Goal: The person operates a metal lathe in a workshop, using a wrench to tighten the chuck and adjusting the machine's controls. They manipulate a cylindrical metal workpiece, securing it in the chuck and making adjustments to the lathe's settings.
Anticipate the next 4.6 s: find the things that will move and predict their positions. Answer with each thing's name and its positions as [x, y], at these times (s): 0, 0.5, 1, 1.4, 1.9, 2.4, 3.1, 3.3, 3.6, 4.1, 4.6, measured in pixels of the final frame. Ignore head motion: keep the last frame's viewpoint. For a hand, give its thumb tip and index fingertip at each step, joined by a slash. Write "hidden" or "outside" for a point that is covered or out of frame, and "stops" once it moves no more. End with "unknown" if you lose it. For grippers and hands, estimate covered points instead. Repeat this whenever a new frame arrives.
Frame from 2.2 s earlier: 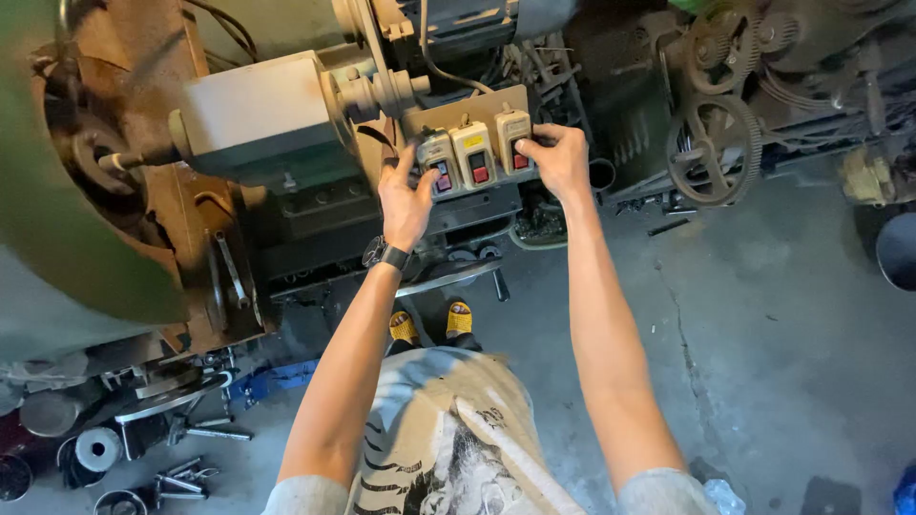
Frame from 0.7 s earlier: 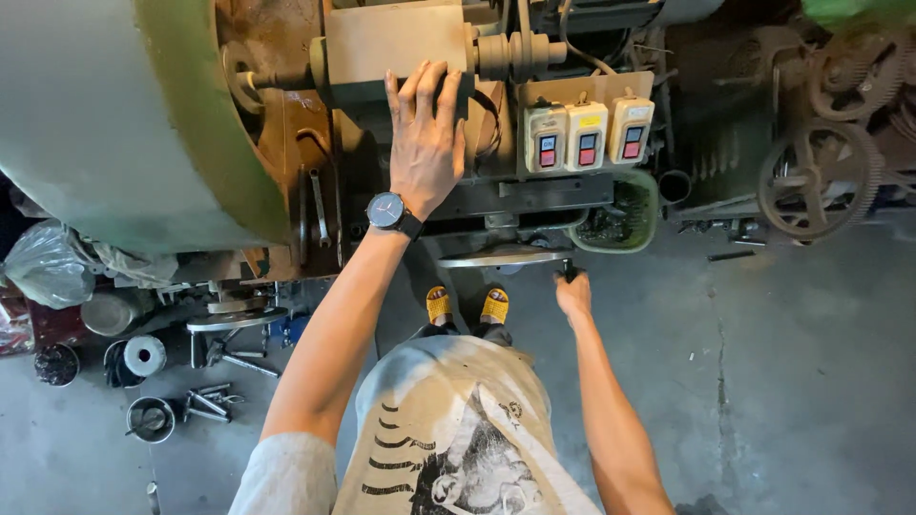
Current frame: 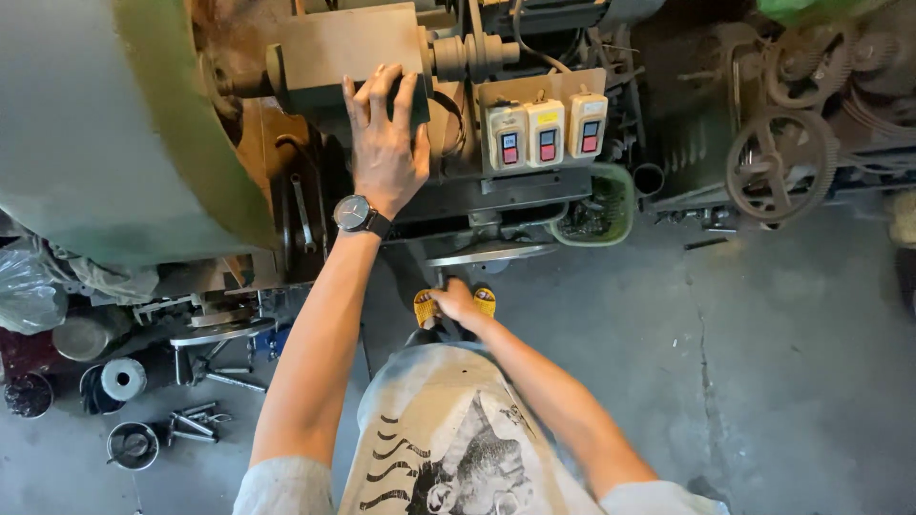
sliding grinding spindle carriage with switches: [348, 60] [368, 59] [348, 66] [351, 64] [363, 64] [345, 66] [366, 63] [360, 58] [354, 68] [348, 81] [362, 57]
right hand: [430, 291]/[435, 297] [537, 271]/[545, 277] [431, 287]/[434, 297] [473, 288]/[475, 295] [533, 275]/[543, 284] [422, 289]/[428, 302] [536, 273]/[540, 280] [526, 276]/[533, 280] [435, 287]/[438, 295] [512, 276]/[519, 284] [515, 275]/[523, 283]

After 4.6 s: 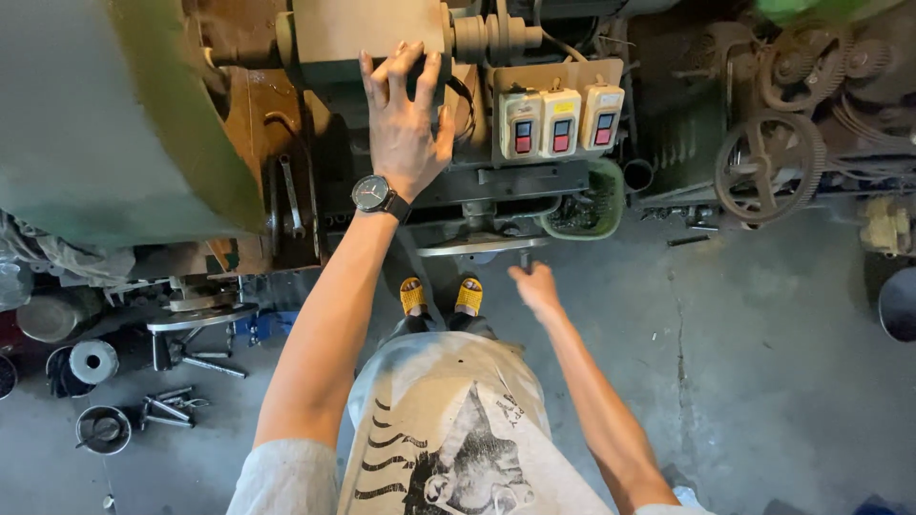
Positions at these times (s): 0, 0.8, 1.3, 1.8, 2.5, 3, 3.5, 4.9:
metal handwheel with black crank handle: [482, 245] [482, 250] [484, 252] [486, 250] [486, 252] [489, 253] [485, 257] [518, 250]
sliding grinding spindle carriage with switches: [368, 34] [367, 38] [370, 39] [361, 40] [380, 44] [362, 49] [383, 44] [397, 40]
left hand: [441, 111]/[436, 50] [439, 116]/[433, 57] [446, 122]/[436, 56] [435, 121]/[428, 63] [454, 125]/[449, 63] [439, 126]/[430, 68] [459, 126]/[449, 65] [528, 195]/[540, 145]
right hand: [512, 269]/[520, 277] [515, 273]/[520, 281] [506, 275]/[513, 282] [425, 284]/[427, 298] [535, 274]/[541, 279] [424, 288]/[427, 300] [539, 274]/[535, 275] [576, 206]/[586, 151]

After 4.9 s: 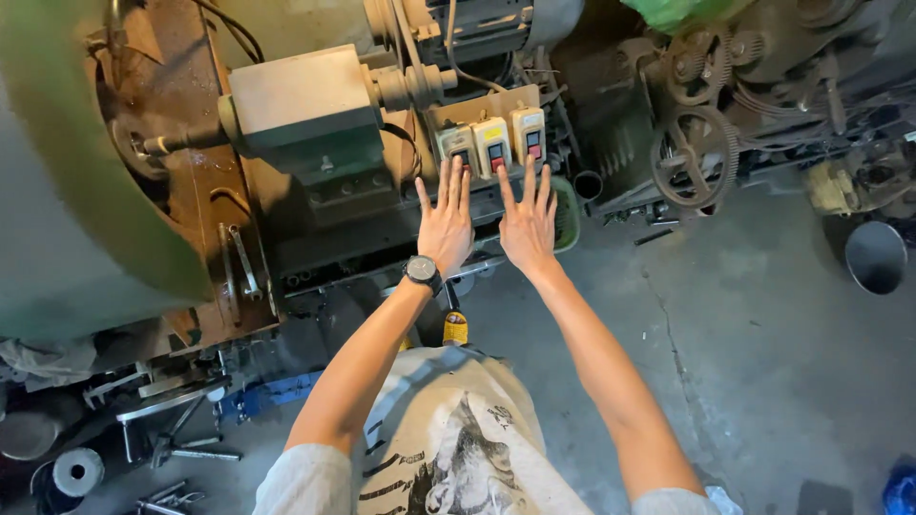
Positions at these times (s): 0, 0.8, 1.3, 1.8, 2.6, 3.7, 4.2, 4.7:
metal handwheel with black crank handle: [469, 270] [469, 270] [456, 311] [454, 299] [439, 296] [471, 296] stops
sliding grinding spindle carriage with switches: [303, 103] [303, 103] [304, 129] [329, 131] [359, 117] [407, 115] stops
green and grey hinged chuck guard: [64, 207] [64, 207] [64, 207] [64, 207] [64, 207] outside outside [5, 34]
small cylindrical metal piece: hidden hidden hidden hidden hidden [245, 305] [193, 292] [161, 247]
left hand: [462, 215]/[460, 167] [459, 217]/[442, 162] [394, 188]/[372, 135] [402, 179]/[385, 128] [424, 183]/[403, 125] outside unknown
right hand: [511, 215]/[503, 164] [526, 226]/[545, 191] [436, 323]/[438, 315] [461, 336]/[459, 343] [473, 325]/[475, 324] [236, 311]/[228, 303] [187, 299]/[179, 279] [159, 249]/[154, 236]

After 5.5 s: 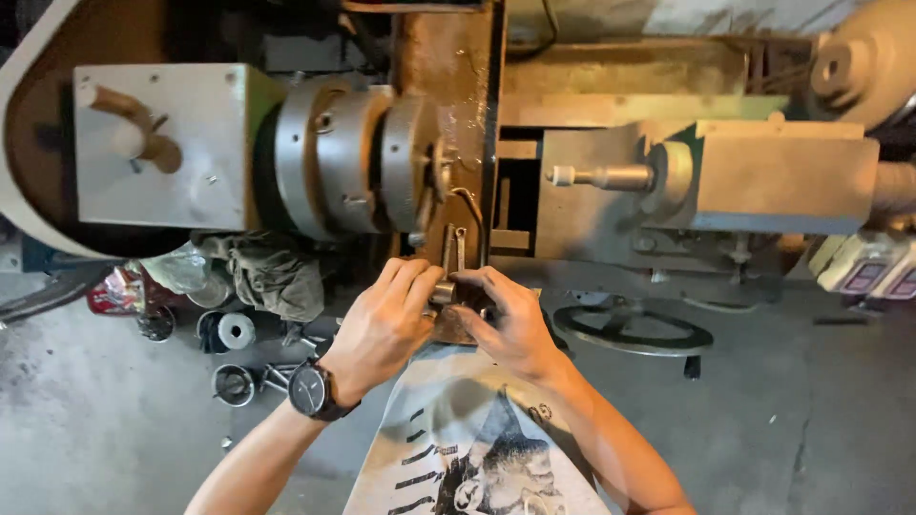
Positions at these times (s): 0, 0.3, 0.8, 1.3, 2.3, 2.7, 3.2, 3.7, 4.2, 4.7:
round steel chuck: [358, 160] [358, 160] [361, 170] [369, 170] [376, 162] [382, 158] [413, 137] [404, 147] [408, 147] [392, 151]
small cylindrical metal piece: [447, 293] [501, 256] [494, 155] [490, 146] [469, 164] [469, 165] [467, 169] [478, 165] [482, 165] [468, 162]
left hand: [433, 325]/[440, 272] [462, 290]/[464, 238] [334, 144]/[317, 117] [337, 146]/[321, 120] [333, 150]/[303, 103] [335, 148]/[307, 106] [449, 208]/[439, 172] [420, 236]/[463, 173] [445, 229]/[465, 172] [427, 227]/[463, 178]
right hand: [451, 312]/[457, 277] [472, 291]/[472, 267] [470, 191]/[476, 167] [462, 182]/[467, 155] [486, 88]/[433, 99] [467, 77]/[408, 114] [469, 88]/[414, 119] [452, 90]/[406, 129] [449, 93]/[415, 141] [441, 104]/[420, 134]

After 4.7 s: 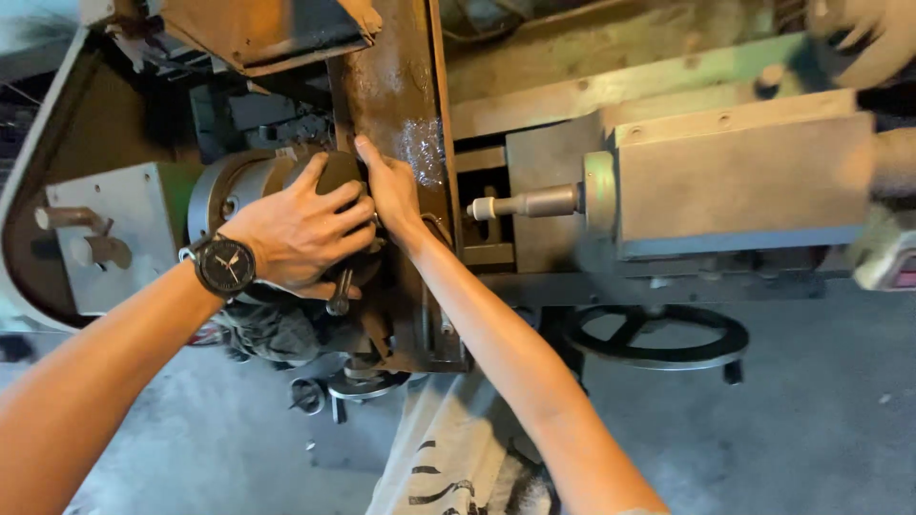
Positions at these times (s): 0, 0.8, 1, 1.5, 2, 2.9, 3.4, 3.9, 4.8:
round steel chuck: [283, 215] [279, 190] [289, 181] [281, 194] [317, 175] [338, 154] stops
small cylindrical metal piece: [360, 219] [321, 225] [321, 225] [321, 225] [321, 225] hidden hidden hidden [386, 150]
long metal wrench: [451, 302] [451, 302] [451, 302] [438, 306] [375, 360] [373, 290] [379, 294] [385, 286] [477, 277]
left hand: [341, 287]/[373, 228] [199, 180]/[146, 155] [191, 176]/[154, 156] [200, 221]/[143, 201] [285, 282]/[245, 264] [409, 158]/[408, 146] [414, 165]/[413, 154] [413, 164]/[410, 152] [363, 204]/[343, 168]
right hand: [362, 137]/[356, 166] [447, 333]/[456, 302] [436, 358]/[461, 326] [456, 322]/[463, 307] [406, 420]/[387, 396] [372, 312]/[364, 295] [373, 311]/[365, 294] [376, 307]/[367, 293] [459, 316]/[469, 291]

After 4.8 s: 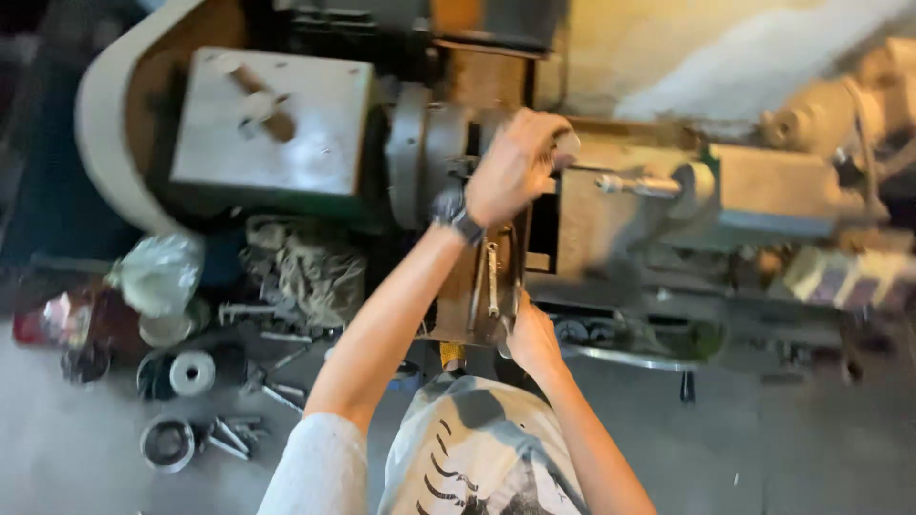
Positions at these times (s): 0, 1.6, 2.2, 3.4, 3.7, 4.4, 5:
metal handwheel with black crank handle: [627, 355] [627, 355] [627, 355] [613, 366] [624, 354] [607, 361] [644, 340]
sliding grinding spindle carriage with switches: [774, 193] [774, 193] [774, 193] [679, 210] [688, 196] [628, 185] [639, 147]
green and grey hinged chuck guard: [494, 23] hidden [435, 158] [467, 186] stops
small cylindrical metal piece: [563, 147] [537, 309] [564, 325] hidden hidden hidden hidden
long metal wrench: [515, 293] [483, 300] [483, 300] [483, 300] [483, 300] [483, 300] hidden
right hand: [504, 319]/[513, 301] [533, 308]/[530, 299] [565, 329]/[563, 321] [573, 363]/[565, 354] [669, 374]/[664, 373] [528, 368]/[534, 355] [711, 346]/[719, 339]

